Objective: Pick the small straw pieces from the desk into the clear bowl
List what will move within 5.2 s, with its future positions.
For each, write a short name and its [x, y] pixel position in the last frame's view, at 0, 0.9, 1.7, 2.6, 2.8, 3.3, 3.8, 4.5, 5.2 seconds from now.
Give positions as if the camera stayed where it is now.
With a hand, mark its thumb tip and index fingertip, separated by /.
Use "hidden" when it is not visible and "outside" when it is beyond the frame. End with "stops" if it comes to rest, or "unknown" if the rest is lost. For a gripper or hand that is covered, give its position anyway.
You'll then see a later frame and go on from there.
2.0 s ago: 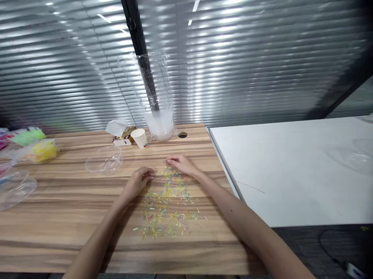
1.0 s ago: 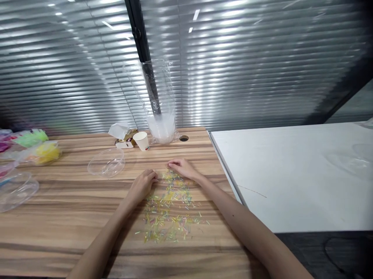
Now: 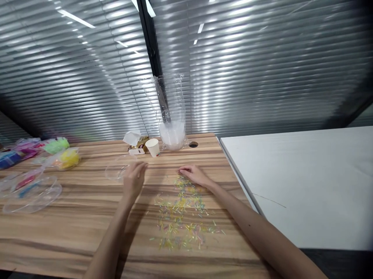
clear plastic bowl: [122, 169] [122, 169] [122, 169] [122, 169] [122, 169] [122, 169] [122, 169] [120, 170] [167, 169]
left hand: [145, 166]/[148, 165] [165, 178]/[167, 182] [111, 166]/[112, 165] [159, 207]/[162, 208] [159, 207]/[162, 210] [161, 190]/[159, 192] [116, 164]/[111, 163] [119, 168]/[122, 169] [168, 182]/[172, 182]

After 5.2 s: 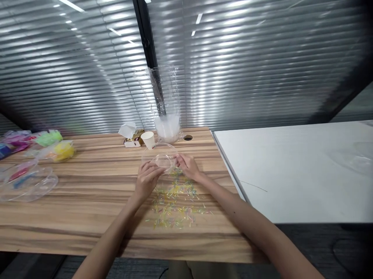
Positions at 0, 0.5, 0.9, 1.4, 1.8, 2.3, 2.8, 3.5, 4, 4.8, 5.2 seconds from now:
clear plastic bowl: [161, 159] [178, 144] [171, 150] [169, 151] [167, 151] [167, 152] [166, 152] [165, 153] [170, 148] stops
left hand: [162, 171]/[166, 171] [160, 186]/[158, 189] [158, 191]/[161, 191] [157, 188]/[159, 191] [157, 187]/[159, 188] [160, 187]/[161, 190] [156, 186]/[159, 189] [163, 170]/[166, 172] [168, 176]/[166, 177] [170, 186]/[176, 185] [169, 188]/[176, 185]
right hand: [177, 156]/[171, 160] [187, 150]/[184, 153] [182, 155]/[180, 155] [181, 156]/[179, 156] [181, 157]/[178, 156] [180, 157]/[176, 157] [179, 158]/[176, 158] [179, 157]/[177, 156] [184, 153]/[182, 153] stops

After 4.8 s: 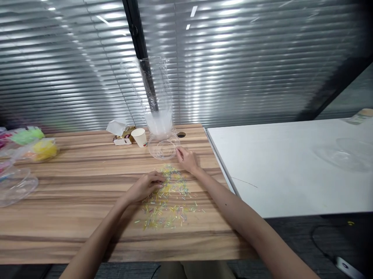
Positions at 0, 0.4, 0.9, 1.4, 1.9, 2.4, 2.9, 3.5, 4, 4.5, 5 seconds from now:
clear plastic bowl: [164, 146] [164, 147] [164, 147] [163, 148] [163, 148] [162, 149] [159, 149] [158, 152] [144, 159] [145, 162] [154, 154]
left hand: [162, 185]/[168, 183] [161, 187]/[168, 183] [156, 184]/[165, 183] [157, 184]/[163, 179] [158, 183]/[162, 183] [158, 182]/[161, 184] [156, 182]/[158, 185] [150, 173]/[149, 176] [140, 162]/[142, 165] [143, 166]/[147, 165] [129, 195]/[133, 191]
right hand: [178, 151]/[175, 151] [177, 151]/[176, 152] [178, 151]/[175, 151] [177, 151]/[175, 152] [177, 152]/[174, 152] [176, 153]/[173, 153] [173, 154]/[171, 155] [171, 156]/[169, 156] [161, 162]/[159, 163] [160, 166]/[159, 165] [169, 158]/[167, 159]

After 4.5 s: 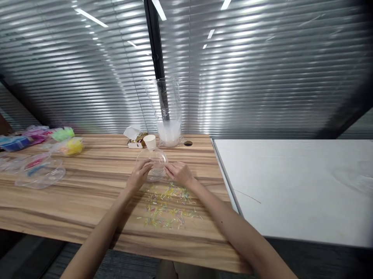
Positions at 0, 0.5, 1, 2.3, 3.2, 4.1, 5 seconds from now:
clear plastic bowl: [152, 164] [161, 158] [181, 149] [182, 148] [213, 208] [217, 213] [220, 208]
left hand: [151, 168]/[154, 167] [135, 191]/[140, 188] [145, 221]/[147, 204] [151, 210]/[152, 213] [180, 211]/[183, 216] [153, 226]/[157, 207] [158, 225]/[161, 201]
right hand: [165, 169]/[164, 168] [174, 162]/[172, 163] [186, 156]/[183, 160] [187, 155]/[184, 157] [232, 248]/[223, 242] [236, 256]/[231, 249] [233, 251]/[223, 240]

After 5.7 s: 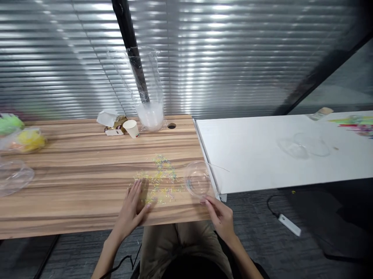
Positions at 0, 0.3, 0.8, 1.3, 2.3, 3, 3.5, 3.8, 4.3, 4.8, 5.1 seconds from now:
left hand: [148, 203]/[143, 183] [139, 189]/[142, 186] [137, 193]/[140, 190] [142, 203]/[145, 200] [152, 198]/[155, 200] [152, 195]/[155, 199] [152, 194]/[154, 197] [155, 193]/[157, 195] [156, 195]/[157, 197] [173, 182]/[179, 183] [205, 184]/[207, 186]
right hand: [208, 203]/[203, 198] [208, 202]/[208, 190] [207, 202]/[208, 190] [207, 202]/[205, 191] [206, 203]/[203, 194] [205, 203]/[201, 194] stops

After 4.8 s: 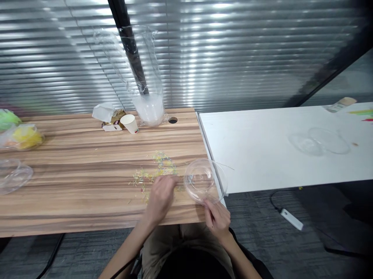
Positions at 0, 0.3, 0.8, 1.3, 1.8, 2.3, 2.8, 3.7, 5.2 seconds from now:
left hand: [173, 184]/[180, 185] [209, 187]/[210, 188] [151, 198]/[155, 197] [152, 196]/[154, 194] [152, 192]/[155, 195] [153, 191]/[156, 194] [170, 186]/[176, 191] [189, 184]/[192, 186] [180, 194]/[186, 193]

